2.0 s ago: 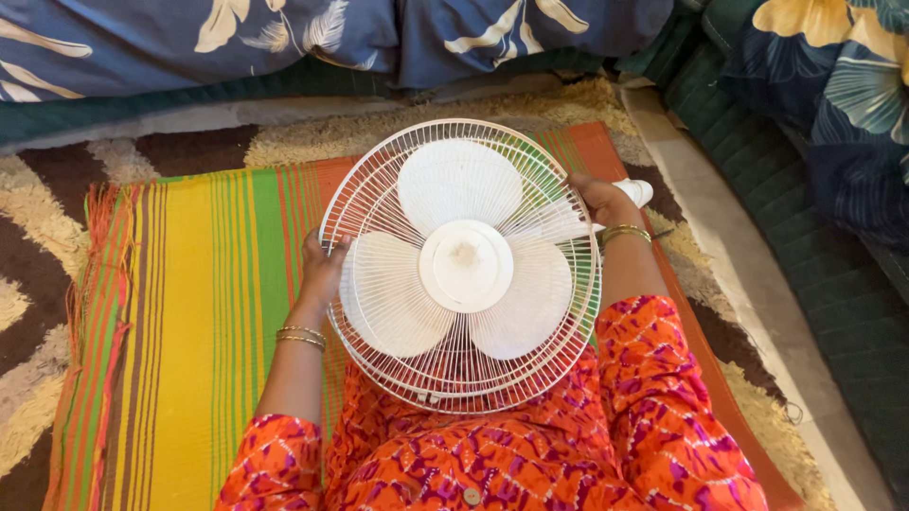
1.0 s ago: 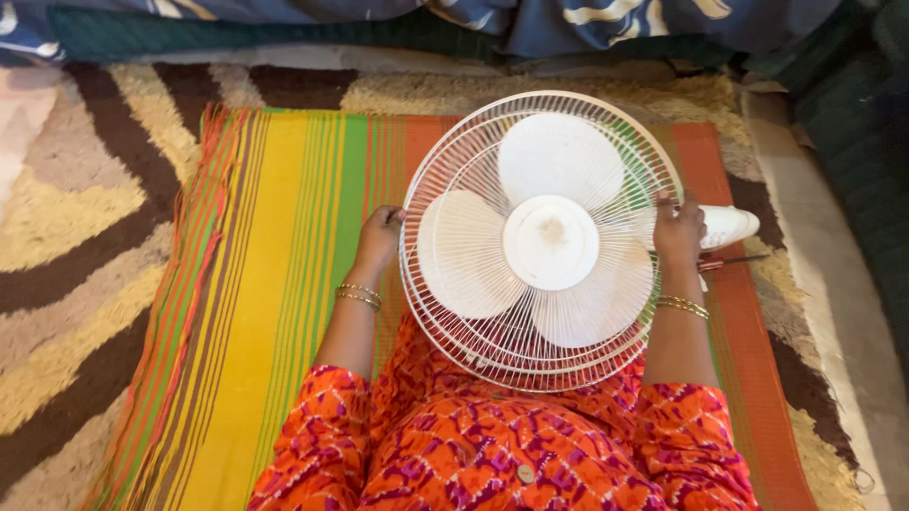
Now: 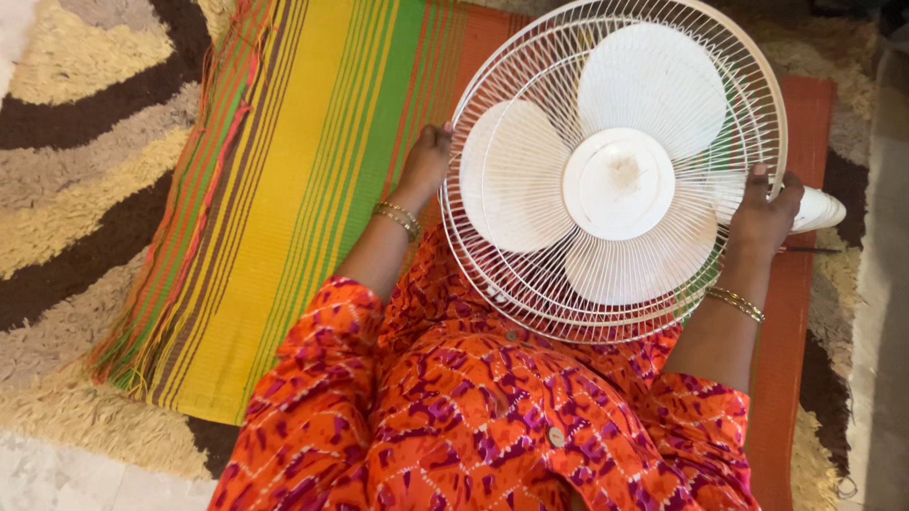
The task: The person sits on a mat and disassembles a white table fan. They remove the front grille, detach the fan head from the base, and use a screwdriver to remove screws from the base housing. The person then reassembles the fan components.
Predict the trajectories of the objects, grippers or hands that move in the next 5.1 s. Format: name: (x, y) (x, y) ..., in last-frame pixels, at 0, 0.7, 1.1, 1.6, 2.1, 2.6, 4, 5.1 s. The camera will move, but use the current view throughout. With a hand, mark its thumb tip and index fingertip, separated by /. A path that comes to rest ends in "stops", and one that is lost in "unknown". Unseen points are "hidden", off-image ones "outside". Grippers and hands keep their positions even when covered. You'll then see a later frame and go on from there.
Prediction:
white table fan: (618, 182) (642, 161) (644, 155) (629, 153) (645, 148) (638, 155) (651, 151) (712, 98)
left hand: (447, 128)/(446, 150) (494, 235)/(492, 232) (493, 224)/(488, 212) (482, 159)/(455, 127) (507, 134)/(488, 95) (452, 112)/(494, 122) (469, 107)/(514, 116) (605, 122)/(606, 130)
right hand: (760, 167)/(783, 174) (764, 196)/(779, 203) (762, 203)/(758, 205) (761, 218)/(758, 212) (771, 218)/(773, 218) (770, 223)/(768, 222) (533, 289)/(572, 225) (704, 174)/(753, 94)

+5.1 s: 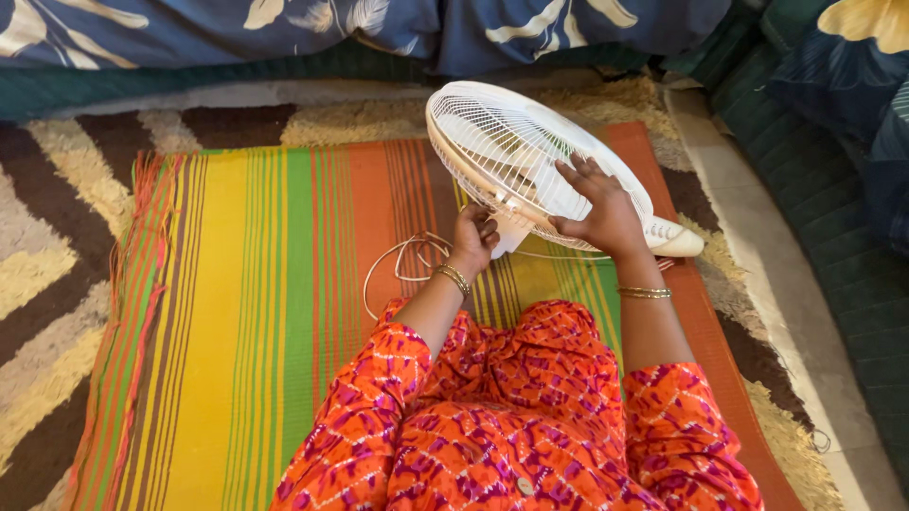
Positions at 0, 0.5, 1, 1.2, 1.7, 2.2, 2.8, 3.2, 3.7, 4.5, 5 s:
white table fan: (543, 170) (542, 167) (536, 162) (537, 163) (531, 163) (518, 156) (511, 164) (503, 186) (513, 214) (527, 220) (520, 219)
left hand: (480, 206)/(484, 211) (484, 199)/(487, 205) (482, 209)/(486, 211) (485, 213)/(488, 209) (469, 223)/(471, 216) (445, 210)/(451, 212) (425, 238)/(436, 244) (356, 234)/(355, 231) (416, 210)/(380, 187) (436, 190)/(418, 178) (410, 184)/(396, 169)
right hand: (555, 222)/(559, 162) (538, 208)/(556, 152) (499, 171)/(543, 141) (511, 177)/(552, 149) (499, 191)/(535, 161) (521, 212)/(535, 170) (485, 240)/(496, 180) (453, 288)/(457, 246) (579, 258)/(584, 236) (642, 239)/(635, 238) (633, 241)/(633, 237)

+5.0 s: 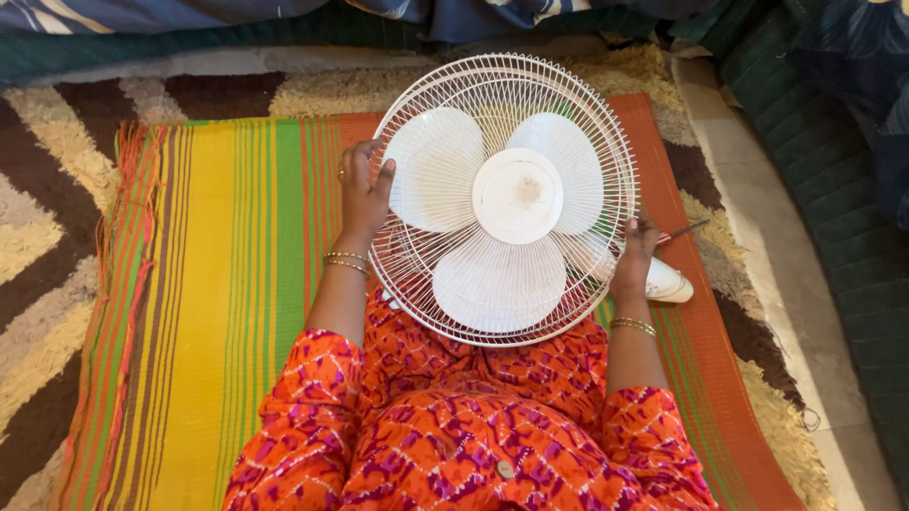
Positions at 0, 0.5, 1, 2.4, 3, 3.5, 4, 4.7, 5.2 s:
white table fan: (513, 199) (519, 200) (508, 204) (518, 206) (514, 203) (513, 204) (518, 223) (502, 216) (500, 221)
left hand: (395, 162)/(380, 145) (397, 161)/(376, 131) (395, 154)/(362, 128) (401, 157)/(381, 135) (398, 152)/(357, 128) (399, 143)/(378, 126) (401, 168)/(373, 146) (389, 177)/(358, 152) (386, 184)/(363, 154)
right hand: (633, 223)/(633, 218) (637, 221)/(634, 218) (626, 215)/(622, 214) (645, 219)/(638, 232) (641, 213)/(632, 227) (639, 214)/(660, 211) (586, 128)/(608, 117) (622, 189)/(631, 179) (626, 204)/(628, 198)

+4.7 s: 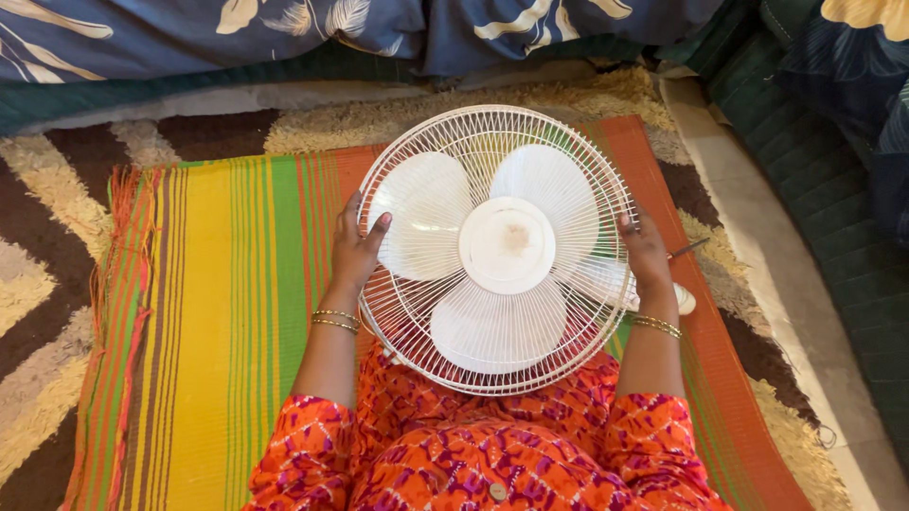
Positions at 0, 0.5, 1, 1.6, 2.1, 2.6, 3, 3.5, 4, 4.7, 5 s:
white table fan: (504, 247) (502, 252) (503, 238) (508, 234) (505, 235) (518, 226) (505, 232) (534, 202) (551, 187) (547, 179) (549, 178)
left hand: (391, 217)/(357, 193) (388, 224)/(363, 195) (398, 204)/(357, 174) (404, 187)/(369, 168) (389, 186)/(364, 176) (406, 163)/(375, 154) (456, 244)/(432, 202) (539, 258)/(526, 190) (564, 209)/(556, 136) (502, 148)/(479, 142) (500, 152)/(477, 144)
right hand: (620, 215)/(627, 203) (625, 228)/(626, 221) (619, 206)/(624, 196) (635, 221)/(629, 212) (587, 271)/(621, 237) (445, 318)/(460, 251) (450, 249)/(465, 191) (528, 178)/(536, 154) (544, 159)/(566, 136) (529, 161)/(564, 131) (530, 164)/(559, 130)

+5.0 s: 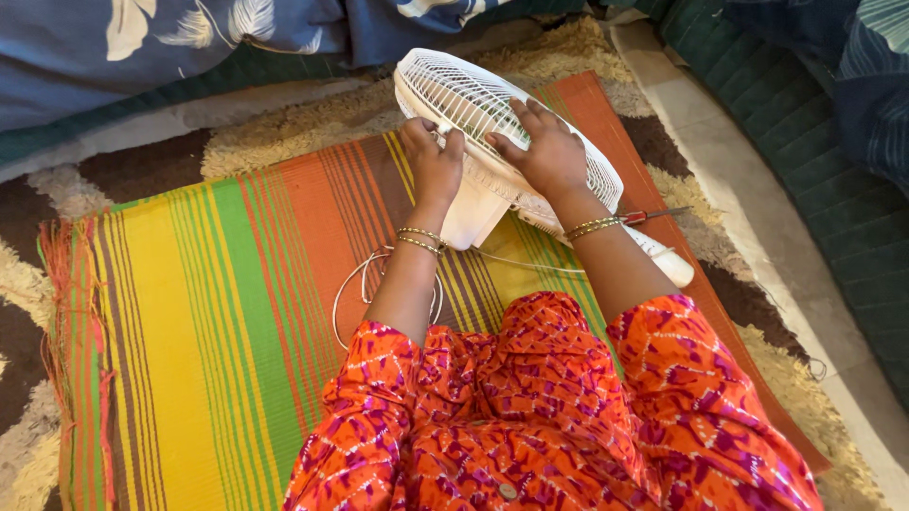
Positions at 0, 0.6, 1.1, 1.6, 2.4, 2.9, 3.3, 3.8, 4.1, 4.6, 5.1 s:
white table fan: (511, 153) (511, 152) (509, 149) (510, 154) (513, 175) (509, 164) (511, 159) (510, 161) (515, 161) (527, 169) (477, 211)
left hand: (456, 132)/(431, 128) (473, 142)/(438, 128) (461, 136)/(439, 140) (475, 160)/(448, 159) (438, 243)/(430, 230) (470, 224)/(451, 183) (491, 238)/(494, 208) (502, 235)/(499, 203) (526, 256)/(526, 219) (491, 309)/(513, 280) (468, 196)/(472, 146)
right hand: (489, 142)/(514, 101) (471, 126)/(516, 94) (449, 107)/(489, 78) (463, 141)/(482, 96) (435, 167)/(470, 109) (506, 190)/(502, 124) (474, 153)/(529, 114) (481, 159)/(503, 114) (518, 167)/(529, 126) (511, 230)/(530, 162) (451, 342)/(433, 303)

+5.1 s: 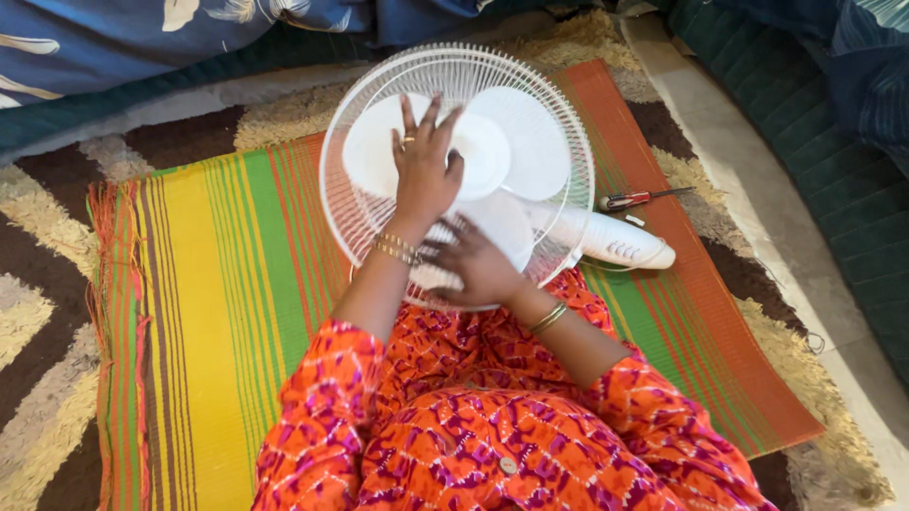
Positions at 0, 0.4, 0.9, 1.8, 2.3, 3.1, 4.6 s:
white table fan: (463, 170) (460, 194) (461, 191) (440, 192) (428, 189) (424, 185) (384, 170)
left hand: (454, 156)/(458, 107) (453, 156)/(435, 117) (439, 151)/(422, 121) (394, 194)/(367, 166) (377, 178)/(352, 153) (368, 174)/(339, 159) (363, 204)/(336, 186)
right hand: (437, 295)/(421, 258) (428, 295)/(415, 258) (484, 201)/(503, 158) (486, 130)/(532, 98) (460, 163)/(496, 104) (454, 151)/(484, 97) (358, 125)/(370, 85)

